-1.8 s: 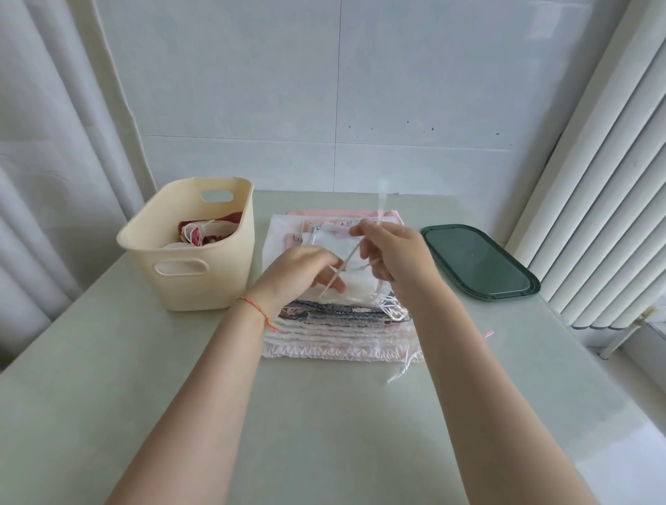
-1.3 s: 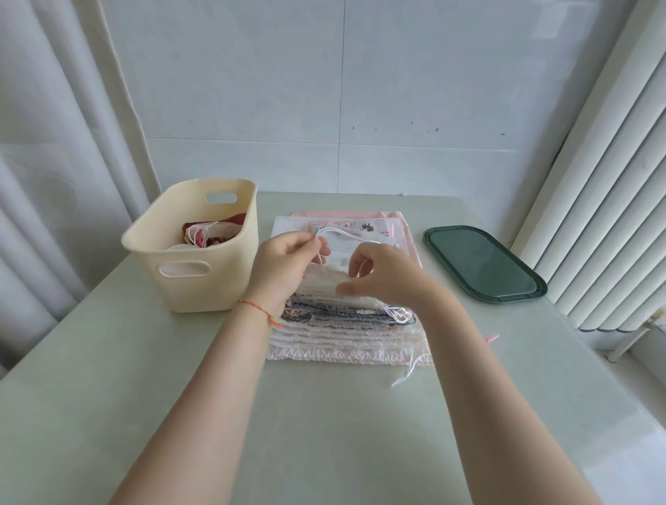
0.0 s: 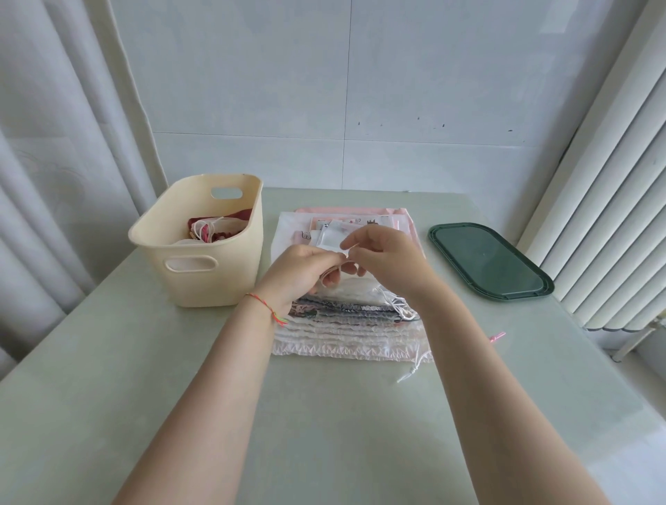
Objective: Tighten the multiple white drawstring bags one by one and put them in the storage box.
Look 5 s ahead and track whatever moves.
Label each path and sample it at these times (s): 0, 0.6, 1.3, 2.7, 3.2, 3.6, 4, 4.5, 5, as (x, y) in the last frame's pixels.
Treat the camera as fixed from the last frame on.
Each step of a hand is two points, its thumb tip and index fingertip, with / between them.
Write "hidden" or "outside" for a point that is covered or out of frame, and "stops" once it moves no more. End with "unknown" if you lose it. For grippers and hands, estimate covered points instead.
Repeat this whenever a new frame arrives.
white drawstring bag: (354, 282) (343, 277) (347, 276) (349, 278) (348, 279) (357, 272) (351, 270) (345, 264) (349, 269)
left hand: (343, 255)/(347, 276) (334, 242)/(337, 243) (352, 255)/(347, 243) (347, 252)/(352, 247) (345, 255)/(349, 246) (341, 247)/(342, 251) (319, 246)/(318, 261) (310, 225)/(318, 242) (345, 248)/(348, 270)
right hand: (356, 255)/(344, 251) (347, 247)/(346, 263) (361, 243)/(353, 231) (351, 258)/(357, 242) (356, 259)/(356, 241) (415, 229)/(397, 229) (397, 242)/(390, 236) (381, 268)/(376, 257) (354, 253)/(353, 244)

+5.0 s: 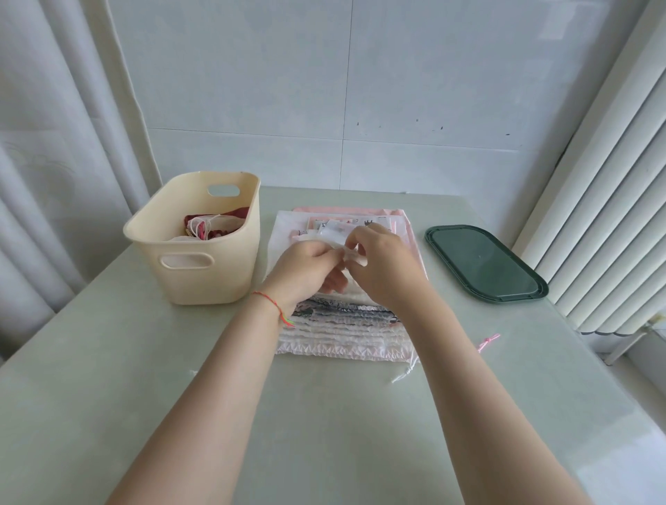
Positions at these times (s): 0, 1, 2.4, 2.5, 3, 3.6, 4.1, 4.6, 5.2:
white drawstring bag: (346, 269) (346, 272) (343, 279) (343, 281) (338, 278) (344, 277) (352, 277) (352, 282) (349, 270)
left hand: (342, 247)/(344, 269) (339, 240)/(343, 253) (336, 246)/(336, 244) (335, 248)/(334, 246) (343, 253)/(339, 253) (348, 256)/(343, 258) (343, 251)/(335, 240) (344, 257)/(343, 257) (327, 250)/(331, 260)
right hand: (351, 252)/(350, 244) (353, 243)/(353, 254) (339, 266)/(348, 253) (340, 264)/(348, 255) (342, 254)/(344, 250) (359, 245)/(353, 245) (356, 251)/(352, 256) (349, 254)/(346, 261) (360, 249)/(360, 246)

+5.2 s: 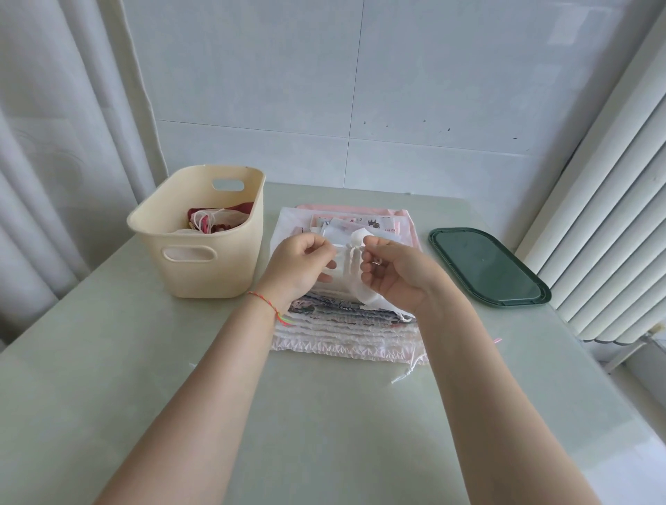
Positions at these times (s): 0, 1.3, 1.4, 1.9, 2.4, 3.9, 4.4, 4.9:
white drawstring bag: (352, 269) (347, 246) (345, 250) (341, 267) (340, 267) hidden (310, 246) hidden
left hand: (331, 247)/(334, 257) (335, 212)/(351, 203) (328, 239)/(349, 224) (320, 246)/(310, 276) (314, 265)/(296, 274) (157, 210)/(176, 194) (226, 220)/(244, 217) (318, 222)/(308, 239)
right hand: (364, 247)/(364, 244) (365, 243)/(363, 238) (360, 240)/(353, 228) (361, 254)/(367, 285) (369, 270)/(373, 282) (221, 247)/(207, 236) (244, 186)/(222, 203) (359, 264)/(363, 265)

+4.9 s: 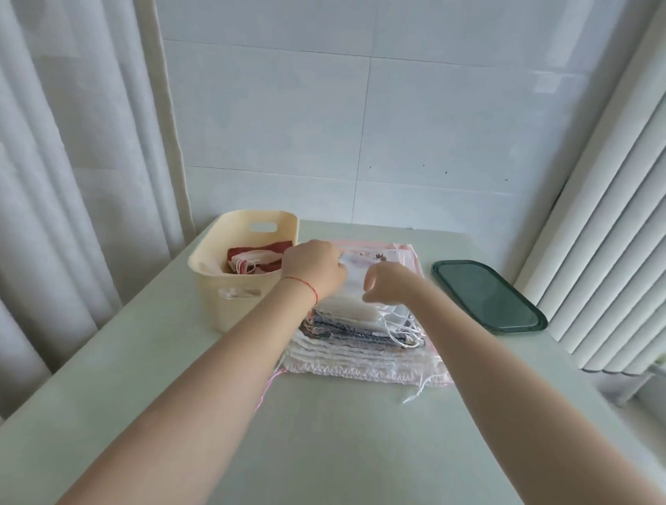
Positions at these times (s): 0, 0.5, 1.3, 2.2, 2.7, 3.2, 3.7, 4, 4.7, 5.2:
white drawstring bag: (351, 288) (361, 297) (365, 288) (365, 283) (364, 285) (367, 293) (368, 288) (360, 289) (368, 292) (371, 293)
left hand: (334, 257)/(325, 272) (345, 290)/(347, 276) (341, 272)/(311, 284) (330, 247)/(338, 255) (339, 248)/(348, 267) (351, 240)/(371, 284) (355, 275)/(357, 288) (340, 264)/(346, 274) (369, 271)/(371, 284) (363, 266)/(363, 285)
right hand: (369, 294)/(373, 295) (380, 277)/(379, 285) (407, 267)/(411, 285) (400, 258)/(421, 268) (400, 264)/(405, 268) (358, 267)/(363, 268) (394, 247)/(396, 258) (365, 300)/(381, 301) (374, 249)/(377, 272) (380, 259)/(372, 246)

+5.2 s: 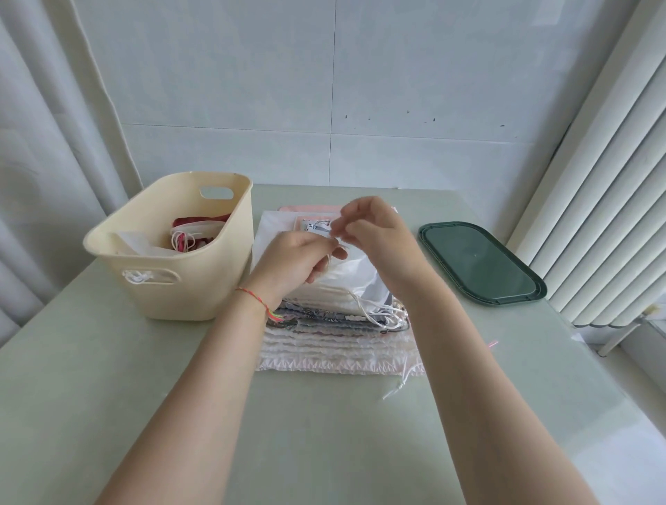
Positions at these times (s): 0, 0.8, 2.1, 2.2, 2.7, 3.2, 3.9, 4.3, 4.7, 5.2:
white drawstring bag: (344, 271) (333, 275) (328, 277) (328, 279) (338, 267) (328, 272) (332, 265) (338, 269) (331, 274) (333, 278)
left hand: (333, 238)/(335, 261) (326, 247)/(329, 238) (320, 245)/(332, 241) (326, 241)/(334, 244) (317, 238)/(321, 244) (304, 232)/(313, 239) (288, 212)/(297, 254) (331, 249)/(324, 241) (331, 235)/(335, 253) (338, 243)/(337, 253)
right hand: (354, 229)/(343, 214) (328, 253)/(334, 260) (336, 253)/(334, 262) (338, 247)/(334, 260) (373, 215)/(374, 218) (331, 253)/(343, 245) (373, 245)/(369, 248) (360, 238)/(358, 248) (349, 245)/(350, 252) (344, 255)/(339, 259)

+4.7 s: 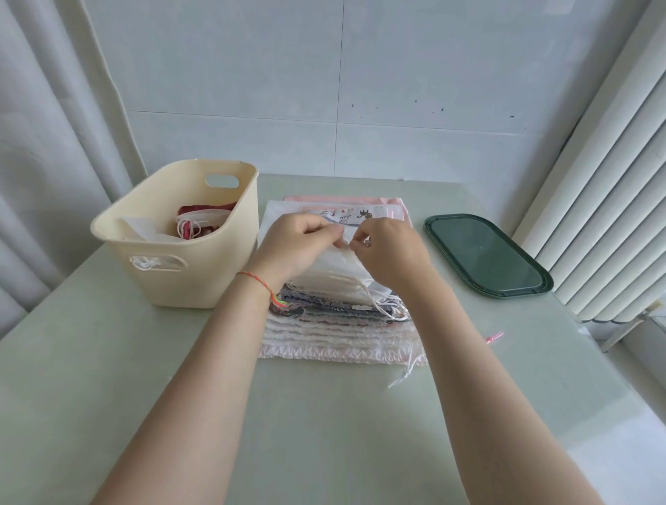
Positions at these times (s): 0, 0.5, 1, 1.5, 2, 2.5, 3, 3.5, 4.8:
left hand: (338, 224)/(342, 242) (345, 232)/(344, 243) (343, 244)/(347, 261) (331, 238)/(340, 251) (323, 233)/(335, 236) (333, 234)/(336, 227) (335, 237)/(320, 238) (333, 242)/(329, 230) (330, 233)/(335, 236)
right hand: (356, 235)/(357, 242) (351, 245)/(345, 249) (350, 209)/(344, 172) (338, 240)/(339, 239) (350, 234)/(349, 237) (333, 249)/(348, 232) (338, 246)/(341, 242) (345, 231)/(339, 231) (344, 245)/(338, 241)

